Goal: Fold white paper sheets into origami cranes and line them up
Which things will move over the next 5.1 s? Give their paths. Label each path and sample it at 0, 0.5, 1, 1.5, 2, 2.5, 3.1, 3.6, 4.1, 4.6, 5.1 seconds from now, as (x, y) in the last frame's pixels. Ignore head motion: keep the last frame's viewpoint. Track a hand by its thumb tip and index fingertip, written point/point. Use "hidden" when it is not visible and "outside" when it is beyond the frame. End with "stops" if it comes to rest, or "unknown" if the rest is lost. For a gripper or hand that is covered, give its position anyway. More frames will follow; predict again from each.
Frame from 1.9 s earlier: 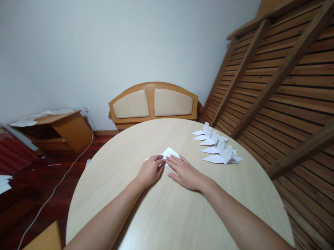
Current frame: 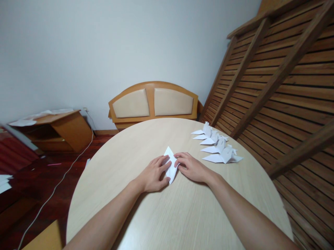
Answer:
left hand: (169, 180)/(173, 163) (170, 182)/(174, 160) (171, 182)/(178, 165) (171, 176)/(176, 163) (168, 175)/(176, 163) (168, 175)/(175, 163) (169, 174)/(174, 162) (168, 167)/(168, 154) (166, 168)/(168, 157) (166, 167)/(167, 160) (164, 160)/(164, 166)
right hand: (179, 166)/(175, 168) (174, 164)/(173, 163) (177, 160)/(176, 160) (173, 173)/(172, 155) (172, 184)/(171, 156) (175, 165)/(174, 154) (174, 163)/(172, 156) (172, 164)/(169, 155) (179, 166)/(170, 160) (179, 164)/(177, 165) (179, 160)/(179, 161)

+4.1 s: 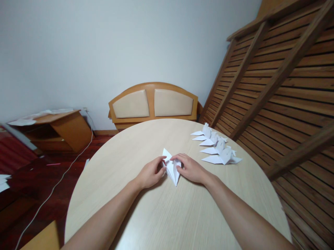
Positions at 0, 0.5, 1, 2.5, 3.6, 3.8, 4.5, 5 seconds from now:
partly folded white paper: (172, 167) (172, 167) (173, 168) (172, 171) (174, 175) (174, 175) (169, 170) (171, 170)
left hand: (165, 169)/(167, 158) (165, 168)/(167, 161) (163, 161)/(163, 167) (165, 160)/(163, 165) (168, 164)/(166, 165) (168, 164)/(167, 161) (163, 161)/(162, 161) (163, 164)/(163, 159)
right hand: (179, 167)/(170, 160) (179, 165)/(176, 166) (178, 160)/(178, 162) (172, 157)/(177, 163) (170, 157)/(169, 158) (170, 155)/(170, 156) (167, 170)/(168, 148) (172, 162)/(169, 155)

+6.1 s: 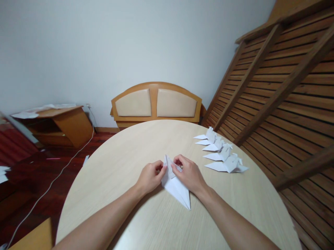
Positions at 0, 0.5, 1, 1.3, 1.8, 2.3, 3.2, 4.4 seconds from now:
partly folded white paper: (174, 183) (170, 187) (173, 184) (173, 185) (171, 176) (173, 176) (165, 164) (167, 166)
left hand: (167, 166)/(165, 173) (164, 162)/(164, 164) (163, 160)/(162, 164) (163, 161)/(164, 163) (159, 158)/(158, 160) (167, 176)/(173, 165) (162, 170)/(160, 158) (159, 168)/(165, 166)
right hand: (173, 165)/(174, 165) (171, 164)/(168, 166) (169, 168)/(167, 166) (169, 169)/(169, 168) (172, 168)/(168, 162) (175, 165)/(170, 161) (167, 179)/(165, 160) (172, 167)/(168, 166)

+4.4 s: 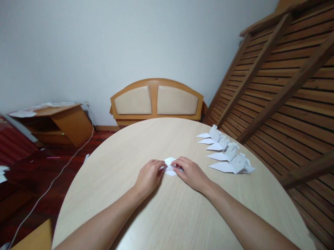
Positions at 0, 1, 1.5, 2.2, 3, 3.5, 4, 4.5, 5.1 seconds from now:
left hand: (161, 170)/(168, 167) (172, 181)/(175, 171) (174, 184)/(179, 172) (173, 184)/(178, 172) (170, 179)/(173, 172) stops
right hand: (175, 168)/(171, 167) (176, 173)/(175, 176) (178, 166)/(175, 165) (178, 176)/(174, 172) (189, 179)/(178, 177) (185, 181)/(177, 180) (195, 176)/(188, 172) (192, 172)/(182, 168) (184, 171)/(178, 172)

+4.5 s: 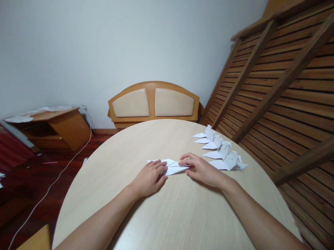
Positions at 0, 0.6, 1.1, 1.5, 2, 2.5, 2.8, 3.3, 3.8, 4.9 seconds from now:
partly folded white paper: (172, 167) (171, 167) (171, 167) (171, 171) (168, 174) (173, 167) (171, 166) (171, 165) (171, 165) (171, 157)
left hand: (166, 177)/(168, 170) (166, 178)/(170, 171) (165, 169)/(167, 169) (165, 168)/(164, 174) (164, 168)/(162, 172) (171, 180)/(175, 168) (169, 177)/(174, 165) (169, 170)/(171, 169) (165, 169)/(169, 166) (172, 174)/(172, 161)
right hand: (186, 169)/(177, 166) (179, 169)/(173, 170) (183, 165)/(176, 162) (180, 166)/(178, 167) (170, 181)/(167, 165) (175, 172)/(173, 159) (171, 176)/(168, 160) (172, 171)/(168, 170) (176, 166)/(170, 166) (172, 176)/(171, 159)

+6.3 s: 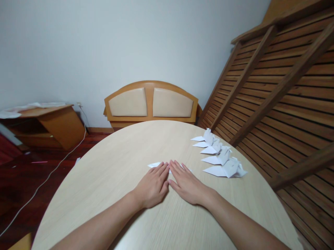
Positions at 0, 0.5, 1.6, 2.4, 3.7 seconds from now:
partly folded white paper: (169, 167) (166, 167) (169, 172) (171, 173) (172, 177)
left hand: (168, 182)/(171, 167) (163, 177)/(163, 163) (166, 177)/(172, 173) (168, 177)/(172, 174) (167, 176)/(168, 176)
right hand: (168, 181)/(167, 165) (166, 184)/(168, 164) (172, 177)/(167, 173) (174, 179)/(167, 172) (171, 177)/(168, 176)

